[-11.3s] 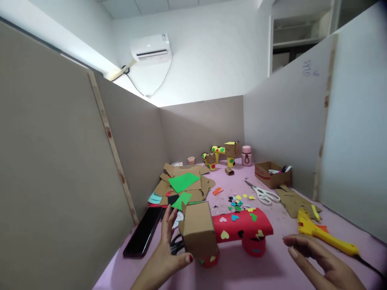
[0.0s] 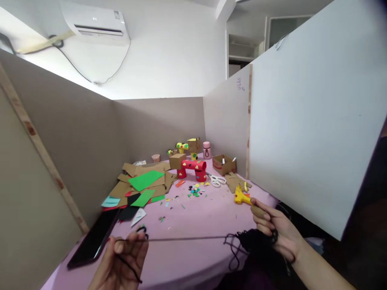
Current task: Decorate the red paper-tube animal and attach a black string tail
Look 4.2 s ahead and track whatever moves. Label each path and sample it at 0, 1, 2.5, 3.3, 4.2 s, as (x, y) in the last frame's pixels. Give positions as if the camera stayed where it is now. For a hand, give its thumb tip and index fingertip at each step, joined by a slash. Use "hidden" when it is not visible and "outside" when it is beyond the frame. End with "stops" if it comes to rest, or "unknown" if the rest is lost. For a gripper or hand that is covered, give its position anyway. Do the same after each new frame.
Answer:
black yarn bundle: (249, 242) outside (190, 284) (198, 277) (202, 282)
left hand: (117, 240)/(113, 259) (115, 233)/(114, 250) (187, 261)/(192, 276) (190, 262)/(195, 281) (194, 266)/(201, 282)
right hand: (255, 203)/(252, 209) (224, 281)/outside outside/(209, 284) (198, 287)/outside (205, 284)/outside

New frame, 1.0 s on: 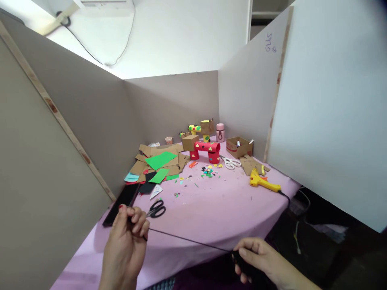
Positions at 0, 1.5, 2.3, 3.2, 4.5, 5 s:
black yarn bundle: (241, 259) (204, 250) (212, 244) (216, 248) (216, 258) (208, 264)
left hand: (134, 201)/(134, 215) (202, 230)/(206, 243) (205, 232)/(209, 247) (208, 235)/(214, 248) (207, 237)/(208, 247) (200, 229)/(208, 242)
right hand: (238, 251)/(236, 258) (229, 263)/(222, 251) (213, 253)/(217, 258) (219, 251)/(224, 259) (226, 280)/outside outside

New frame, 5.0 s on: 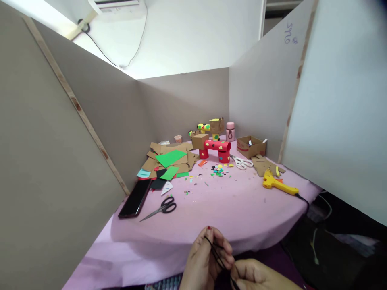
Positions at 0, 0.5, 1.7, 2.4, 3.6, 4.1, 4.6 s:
black yarn bundle: (221, 262) (221, 257) (219, 266) (234, 261) (236, 253) (199, 258) (192, 250)
left hand: (213, 226)/(220, 240) (211, 228)/(220, 245) (192, 212)/(194, 225) (236, 267)/(234, 273) (217, 244)/(221, 244) (123, 203)/(127, 209) (90, 209)/(88, 216)
right hand: outside (230, 274)/(232, 284) (245, 276)/(233, 258) (236, 253)/(233, 249) (247, 257)/(243, 246) (264, 282)/(256, 277) (285, 270)/(283, 276)

